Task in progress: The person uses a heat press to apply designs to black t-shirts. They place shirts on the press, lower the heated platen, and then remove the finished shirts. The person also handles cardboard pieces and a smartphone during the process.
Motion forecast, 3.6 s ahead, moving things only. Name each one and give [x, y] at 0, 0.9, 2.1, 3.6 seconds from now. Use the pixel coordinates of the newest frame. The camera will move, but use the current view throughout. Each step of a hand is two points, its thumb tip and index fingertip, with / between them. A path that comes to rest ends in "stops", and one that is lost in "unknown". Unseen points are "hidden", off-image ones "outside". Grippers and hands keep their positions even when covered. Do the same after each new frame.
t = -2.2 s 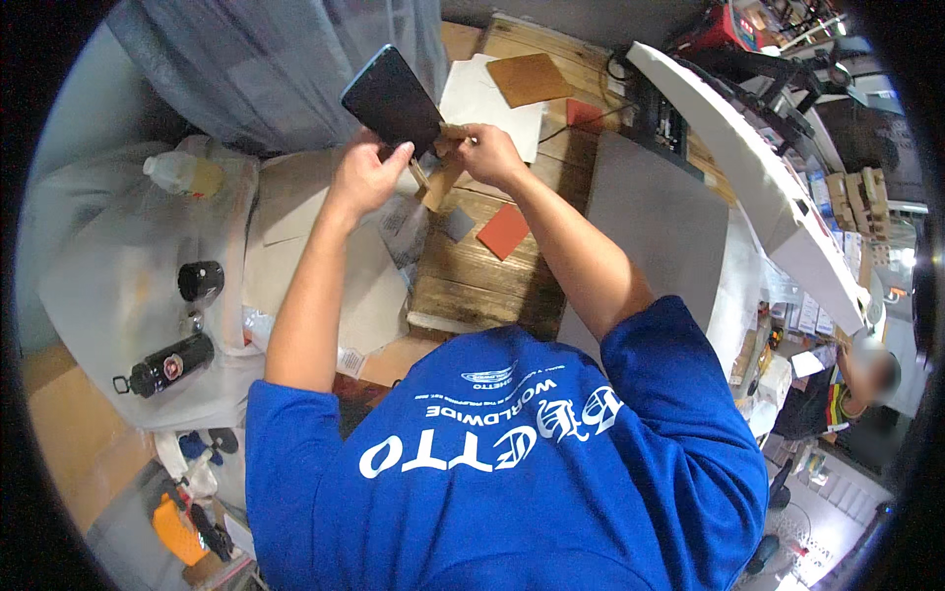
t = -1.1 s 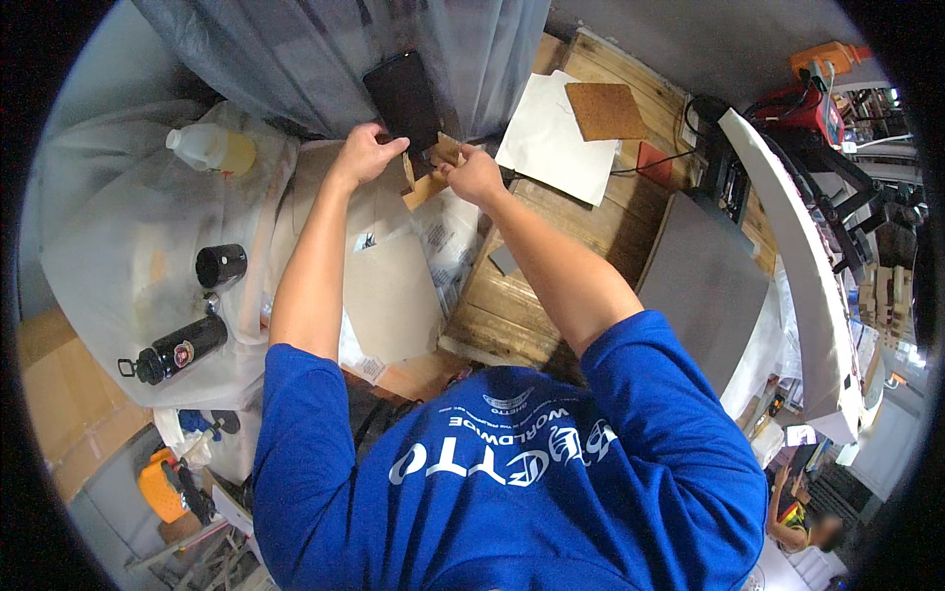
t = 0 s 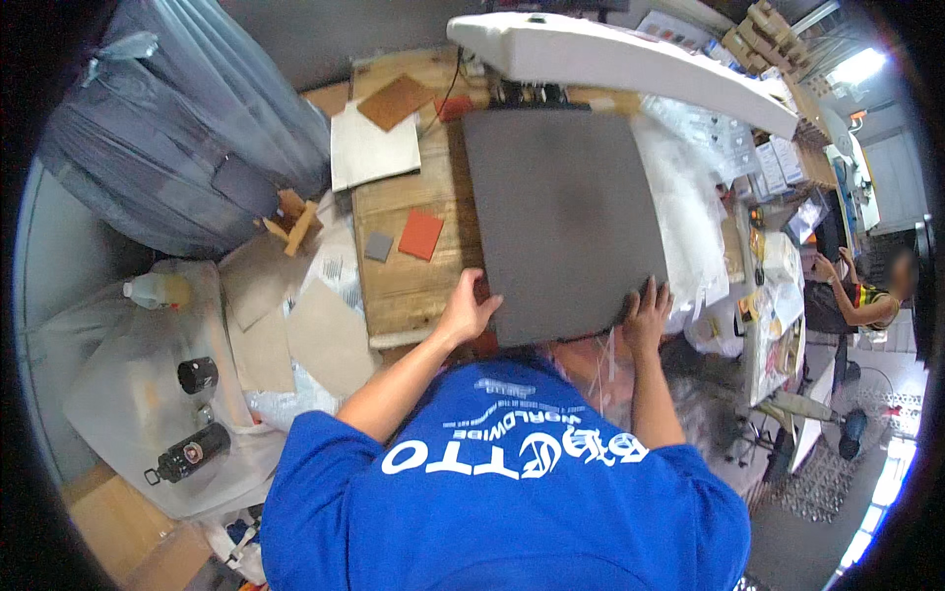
thin black cable: [447, 89] hidden [448, 89] [418, 70]
left hand: [498, 300]/[480, 276] [465, 59]/[469, 49] [431, 121]/[421, 104] [407, 96]/[397, 88]
right hand: [636, 294]/[654, 277] [642, 336]/[661, 321] [641, 345]/[660, 336] [638, 394]/[650, 393]

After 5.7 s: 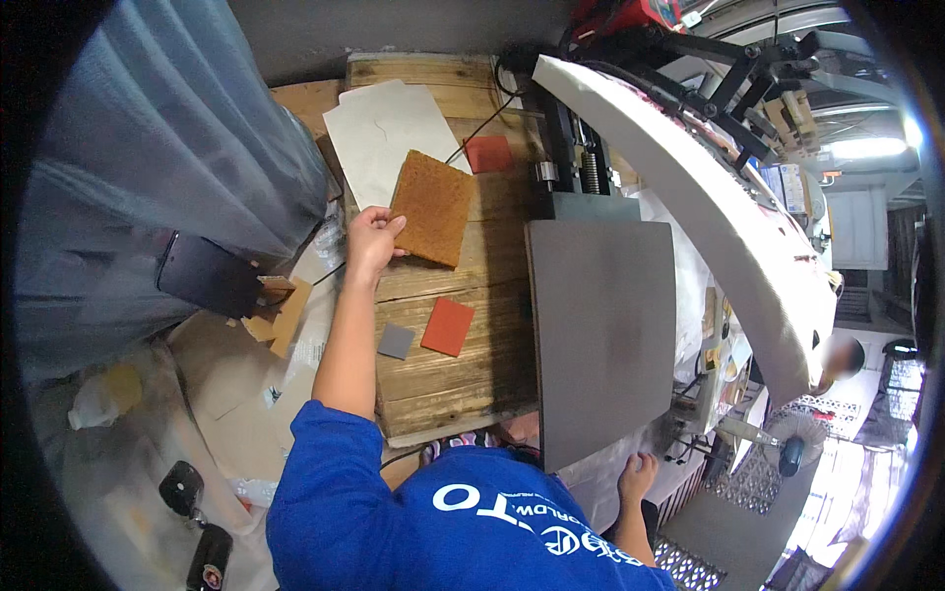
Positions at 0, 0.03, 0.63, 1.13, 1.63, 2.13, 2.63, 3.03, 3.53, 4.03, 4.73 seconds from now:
brown rectangular pad: [431, 208] [432, 207] [419, 169] [418, 164] [418, 164] [418, 164] [418, 164] [418, 164] hidden hidden hidden
left hand: [401, 219]/[396, 215] [403, 217]/[397, 213] [399, 200]/[380, 188] [457, 313]/[460, 301] [268, 327]/[262, 334] [248, 291]/[244, 302] [248, 287]/[243, 299] [346, 298]/[336, 282] [608, 476]/[612, 470] [547, 398]/[543, 393] [692, 472]/[689, 470]
right hand: [632, 458]/[640, 455] [631, 457]/[639, 454] [622, 445]/[630, 443] [593, 452]/[599, 450] [574, 459]/[573, 459] [558, 471]/[555, 470] [558, 469]/[556, 467] [533, 469]/[529, 468] [568, 532]/[565, 531] [602, 565]/[597, 574] [601, 576]/[596, 588]

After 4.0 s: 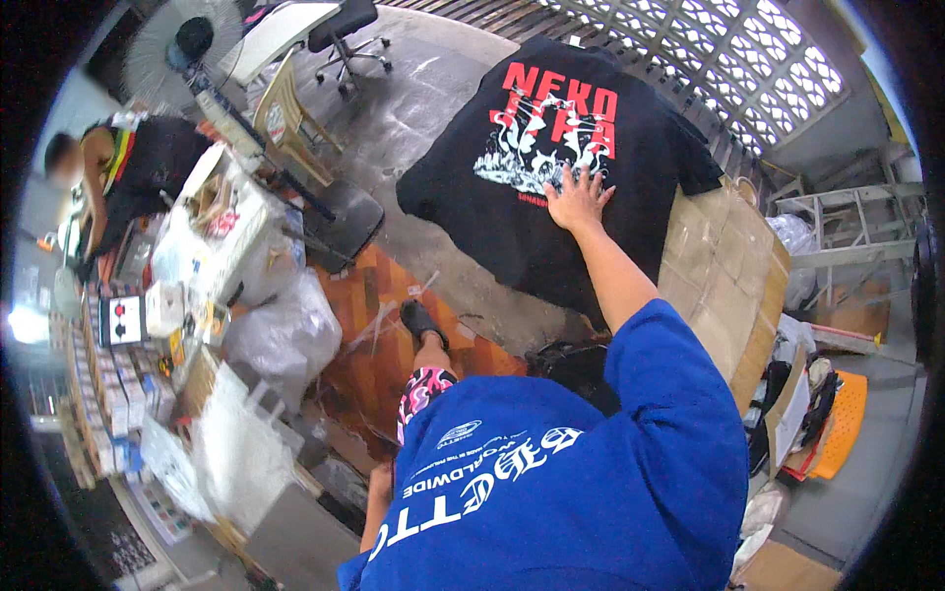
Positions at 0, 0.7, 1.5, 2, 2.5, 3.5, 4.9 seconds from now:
left hand: [395, 464]/[396, 460] [324, 157]/[330, 154] [366, 96]/[366, 102] [385, 27]/[387, 31] outside/[391, 1] outside [218, 46]/[220, 47]
right hand: [551, 185]/[573, 166] [576, 135]/[600, 127] outside [479, 27]/[483, 32] outside outside [177, 61]/[177, 64]

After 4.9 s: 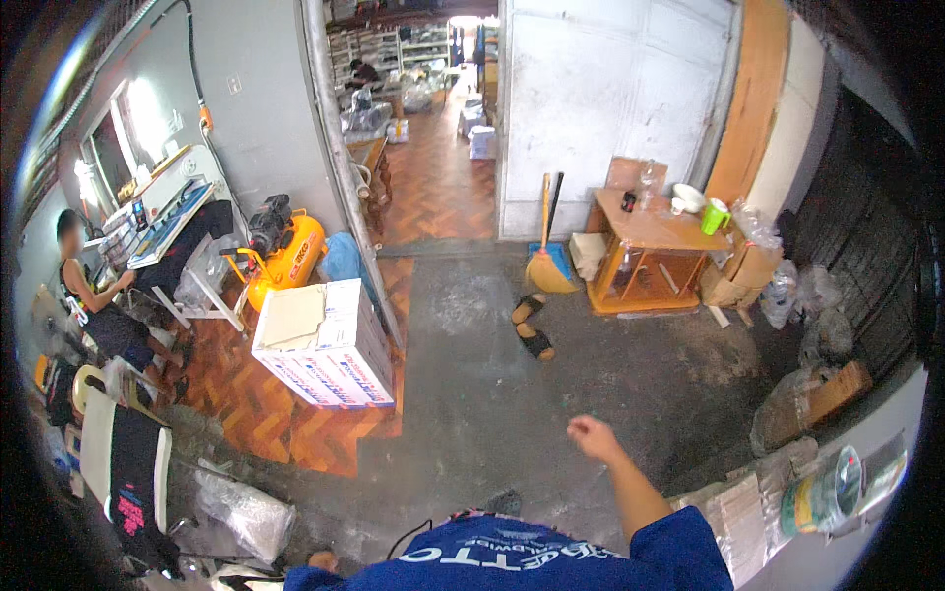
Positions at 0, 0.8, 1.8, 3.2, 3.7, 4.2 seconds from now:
left hand: [348, 557]/[344, 556] [410, 352]/[408, 357] [385, 192]/[382, 196] [390, 129]/[388, 132] [410, 100]/[410, 102] [401, 111]/[400, 113]
right hand: [571, 433]/[574, 426] [539, 231]/[542, 236] [448, 146]/[451, 148] [448, 118]/[449, 120] [453, 116]/[453, 118] [446, 97]/[446, 98]

